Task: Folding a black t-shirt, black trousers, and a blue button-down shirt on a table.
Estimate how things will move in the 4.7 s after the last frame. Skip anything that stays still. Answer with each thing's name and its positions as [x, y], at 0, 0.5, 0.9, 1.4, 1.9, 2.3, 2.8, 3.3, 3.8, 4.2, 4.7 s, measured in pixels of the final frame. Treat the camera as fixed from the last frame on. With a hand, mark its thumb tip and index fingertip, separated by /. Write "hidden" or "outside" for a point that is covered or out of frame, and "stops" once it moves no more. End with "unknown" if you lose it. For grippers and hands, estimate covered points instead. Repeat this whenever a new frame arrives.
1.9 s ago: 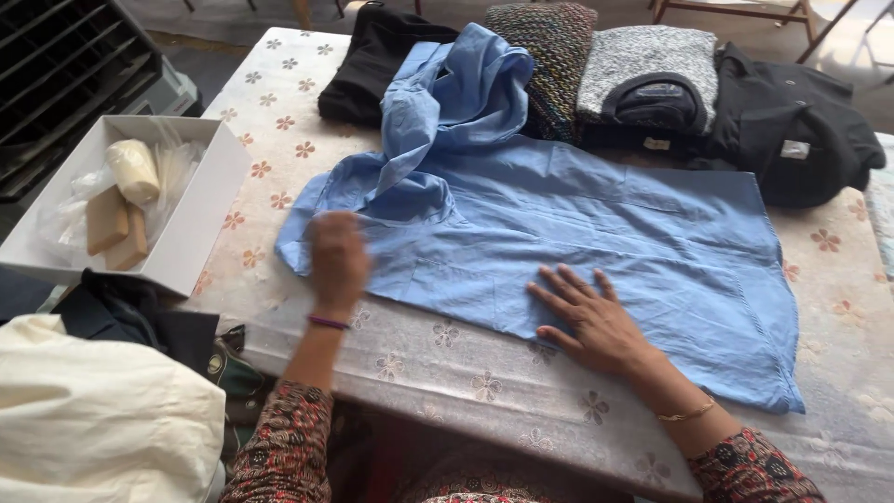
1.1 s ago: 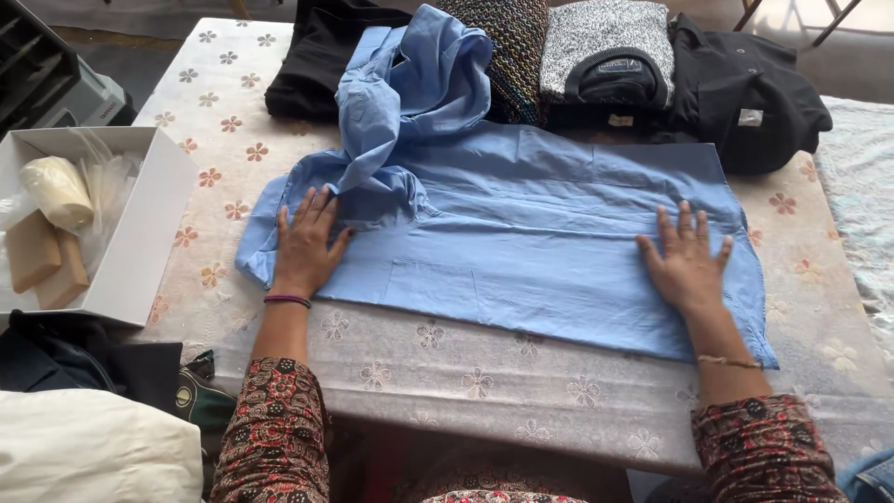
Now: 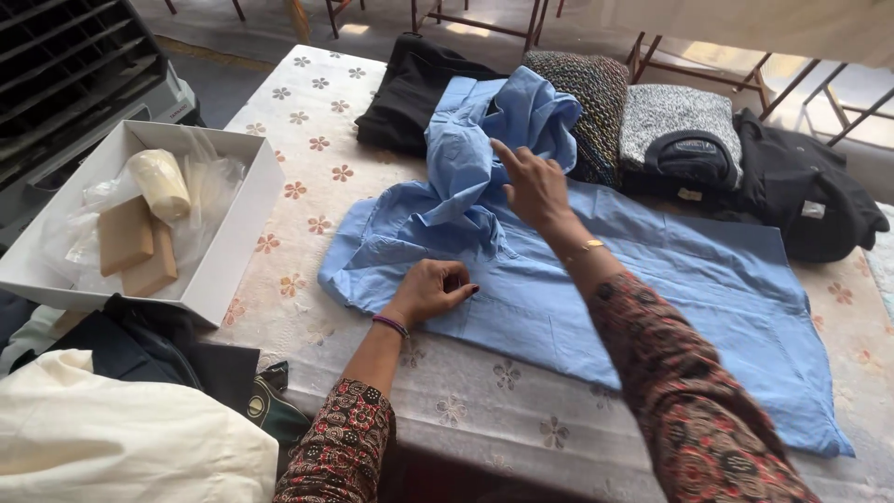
light blue button-down shirt: [566, 277] [559, 273] [564, 279] [556, 274] [568, 281] [564, 281] [569, 276] [560, 281] [547, 283] [569, 288] [565, 285]
left hand: [476, 289]/[464, 287] [467, 279]/[460, 281] [451, 270]/[450, 259] [447, 266]/[444, 255] [418, 279]/[419, 265] [359, 259]/[349, 259] [362, 280]/[364, 278] [560, 254]/[555, 241] [579, 292]/[582, 269] [524, 249]/[559, 237] [426, 212]/[429, 203]
right hand: [507, 189]/[496, 144] [550, 110]/[546, 95] [616, 196]/[627, 190] [671, 251]/[671, 224] [713, 401]/[715, 384] [805, 340]/[829, 330] [827, 347]/[852, 311] [825, 376]/[830, 322] [847, 361]/[836, 320] [666, 321]/[650, 237] [588, 314]/[592, 265]

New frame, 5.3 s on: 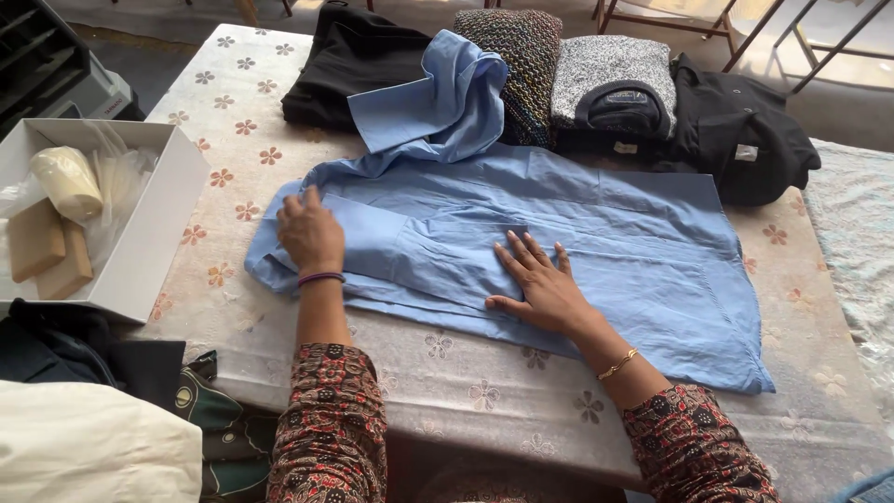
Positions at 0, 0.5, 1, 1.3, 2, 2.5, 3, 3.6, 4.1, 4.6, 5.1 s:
light blue button-down shirt: [500, 246] [513, 251] [513, 251] [513, 251] [513, 251] [513, 251] [513, 250] [536, 256] [507, 270] [486, 276] [493, 278]
left hand: [333, 204]/[319, 179] [438, 234]/[422, 200] [459, 246]/[455, 209] [460, 248]/[455, 212] [469, 257]/[467, 220] [438, 196]/[434, 177] [390, 122]/[390, 121] [135, 144]/[135, 136] [369, 213]/[337, 200] [335, 195]/[333, 175] [340, 191]/[335, 166]
right hand: [487, 305]/[496, 247] [491, 296]/[500, 251] [471, 296]/[471, 256] [567, 251]/[590, 221] [686, 276]/[724, 250] [616, 202]/[622, 185] [622, 198]/[631, 184] [634, 206]/[637, 170] [660, 230]/[649, 217] [673, 306]/[672, 299] [679, 258]/[686, 255]

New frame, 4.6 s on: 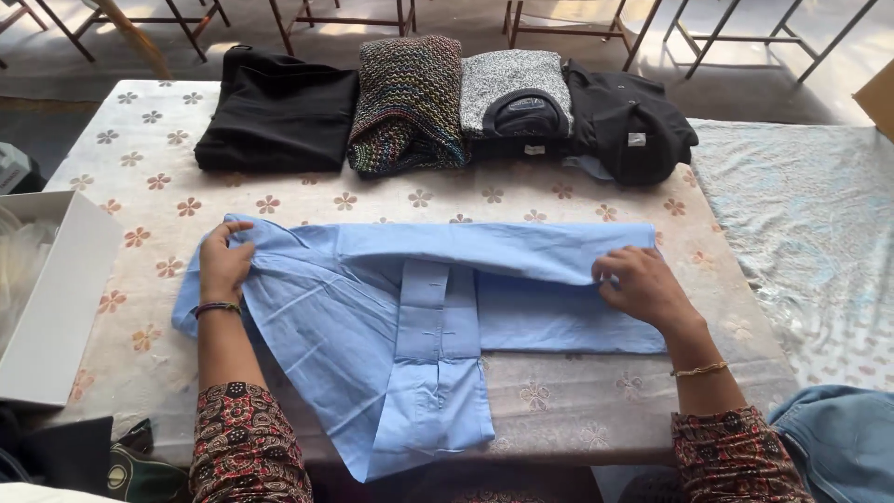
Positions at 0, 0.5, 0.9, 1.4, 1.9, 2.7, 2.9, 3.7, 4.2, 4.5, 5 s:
light blue button-down shirt: [426, 293] [434, 294] [437, 302] [444, 299] [444, 296] [439, 295] [441, 292] [436, 296] [436, 296] [446, 304] [430, 306]
left hand: [254, 243]/[248, 222] [259, 238]/[248, 213] [376, 259]/[370, 259] [404, 284]/[419, 265] [403, 270]/[407, 263] [390, 249]/[364, 241] [437, 296]/[427, 260] [303, 236]/[278, 216] [322, 239]/[290, 210] [280, 222]/[287, 228] [251, 220]/[290, 241]
right hand: [602, 286]/[600, 279] [601, 239]/[607, 235] [590, 246]/[595, 244] [572, 257]/[574, 244] [555, 254]/[557, 238] [512, 298]/[509, 263] [526, 288]/[515, 271] [591, 243]/[609, 215] [550, 258]/[559, 225] [482, 282]/[483, 252] [654, 265]/[646, 258]

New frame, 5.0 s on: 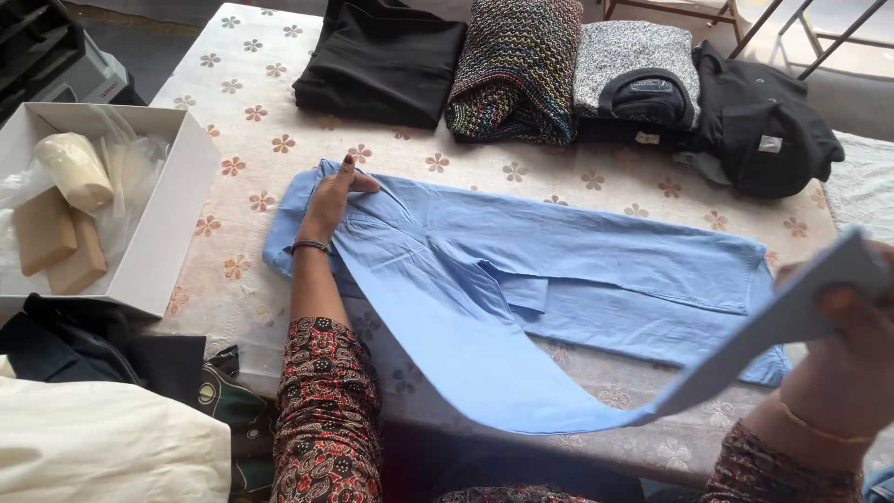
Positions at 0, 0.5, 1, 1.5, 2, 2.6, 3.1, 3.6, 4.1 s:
light blue button-down shirt: [514, 277] [519, 264] [509, 264] [517, 265] [539, 272] [524, 267] stops
left hand: [347, 156]/[375, 185] [372, 173]/[374, 187] [399, 173]/[392, 159] [473, 213]/[480, 184] [343, 180]/[337, 163] [477, 220]/[470, 179] [432, 208]/[412, 174] [452, 212]/[431, 177] [550, 275]/[547, 224]
right hand: [802, 282]/[791, 273] [796, 240]/[801, 237] [797, 255]/[813, 230] [512, 227]/[527, 152] [479, 298]/[482, 239] [475, 272]/[478, 229] [532, 245]/[556, 207] [714, 286]/[775, 292] [725, 245]/[724, 218]

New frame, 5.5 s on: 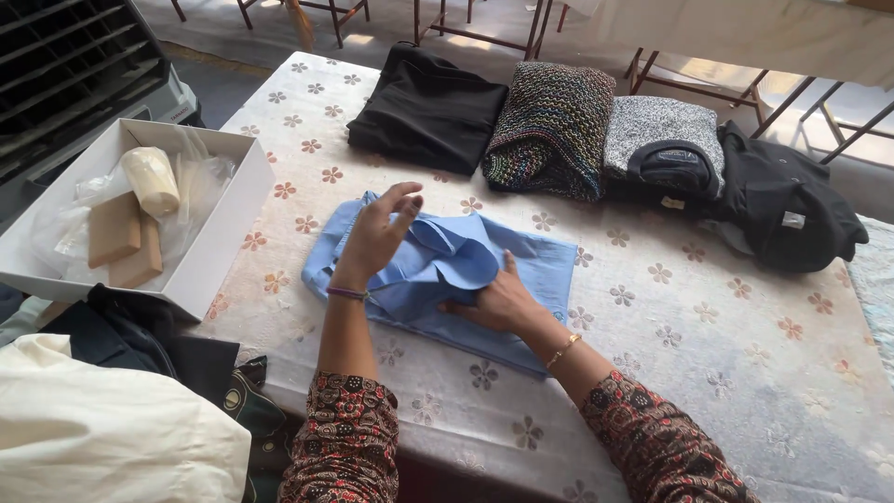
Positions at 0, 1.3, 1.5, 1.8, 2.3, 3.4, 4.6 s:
light blue button-down shirt: [440, 279] [518, 274] [544, 292] [544, 292] [544, 292] [491, 274] [501, 279]
left hand: [414, 195]/[411, 187] [484, 255]/[468, 223] [518, 273]/[503, 238] [556, 270]/[552, 239] [521, 252]/[502, 225] [545, 273]/[540, 240] [464, 274]/[442, 268]
right hand: [442, 313]/[451, 261] [634, 272]/[636, 251] [683, 283]/[693, 267] [562, 282]/[570, 255] [620, 273]/[642, 250] [556, 240]/[545, 209] [480, 305]/[476, 263]

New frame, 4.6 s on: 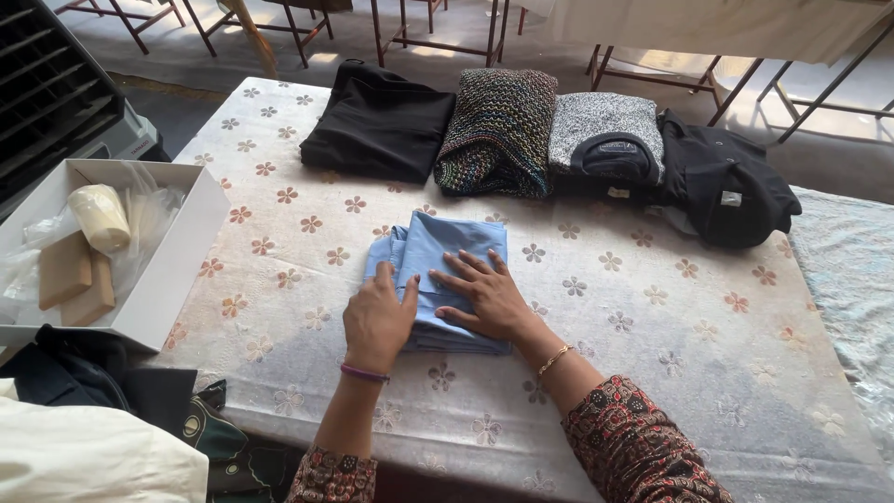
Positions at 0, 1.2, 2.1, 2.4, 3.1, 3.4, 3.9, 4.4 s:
light blue button-down shirt: [436, 282] [436, 282] [436, 282] [450, 286] [449, 278] [482, 252] [511, 271] [501, 292]
left hand: [416, 284]/[395, 282] [448, 252]/[444, 232] [422, 253]/[397, 232] [417, 248]/[402, 246] [515, 289]/[502, 244] [491, 276]/[507, 244] [438, 223]/[461, 242] [486, 254]/[482, 223]
right hand: [436, 314]/[431, 272] [444, 301]/[442, 269] [490, 274]/[499, 245] [487, 273]/[496, 245] [488, 281]/[487, 263] [545, 255]/[539, 236] [563, 263]/[556, 238] [498, 257]/[510, 224]

